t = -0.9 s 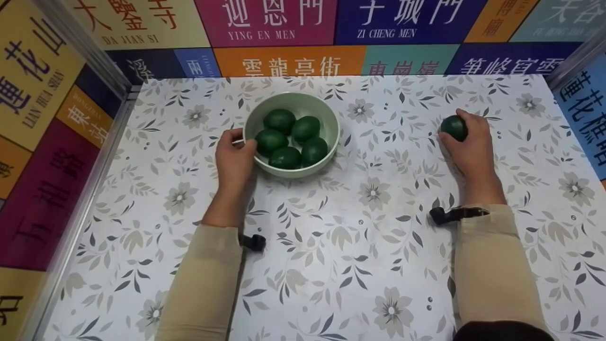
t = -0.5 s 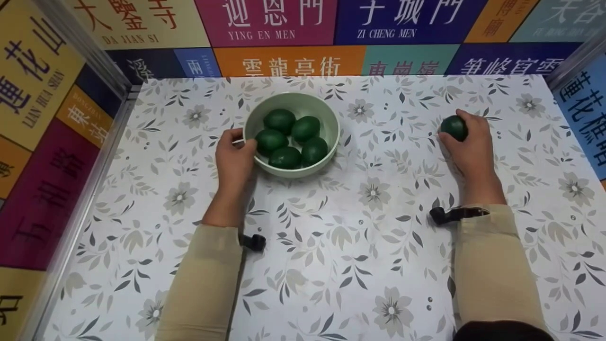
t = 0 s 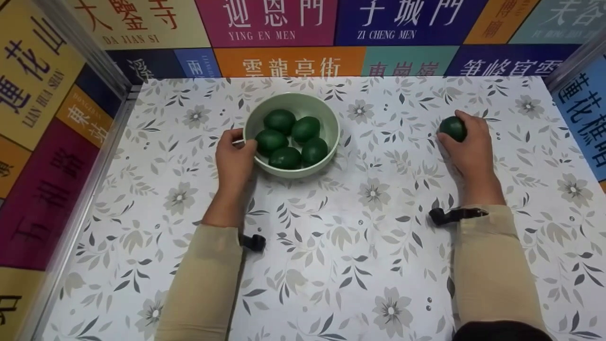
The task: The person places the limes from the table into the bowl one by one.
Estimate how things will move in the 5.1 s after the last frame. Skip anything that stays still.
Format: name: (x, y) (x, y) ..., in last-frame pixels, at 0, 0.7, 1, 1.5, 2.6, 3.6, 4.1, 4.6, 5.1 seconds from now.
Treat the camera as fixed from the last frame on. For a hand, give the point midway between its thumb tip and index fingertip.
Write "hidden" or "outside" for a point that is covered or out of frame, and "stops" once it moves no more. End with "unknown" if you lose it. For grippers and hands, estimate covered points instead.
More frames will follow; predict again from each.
dark green lime: (453, 129) (448, 130) (446, 130) (443, 127) (428, 121) (382, 121) (351, 121) (319, 123) (301, 132)
right hand: (453, 118) (447, 119) (445, 120) (441, 117) (425, 111) (379, 116) (349, 114) (317, 117) (301, 127)

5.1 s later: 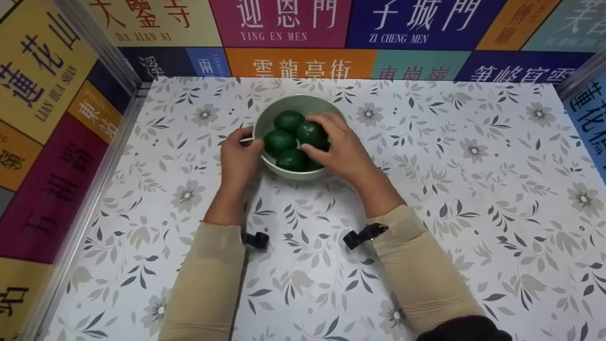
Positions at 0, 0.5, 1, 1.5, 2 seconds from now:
dark green lime: (312, 134) (305, 137) (306, 136) (303, 137) (301, 139)
right hand: (311, 128) (306, 133) (308, 131) (305, 134) (308, 141)

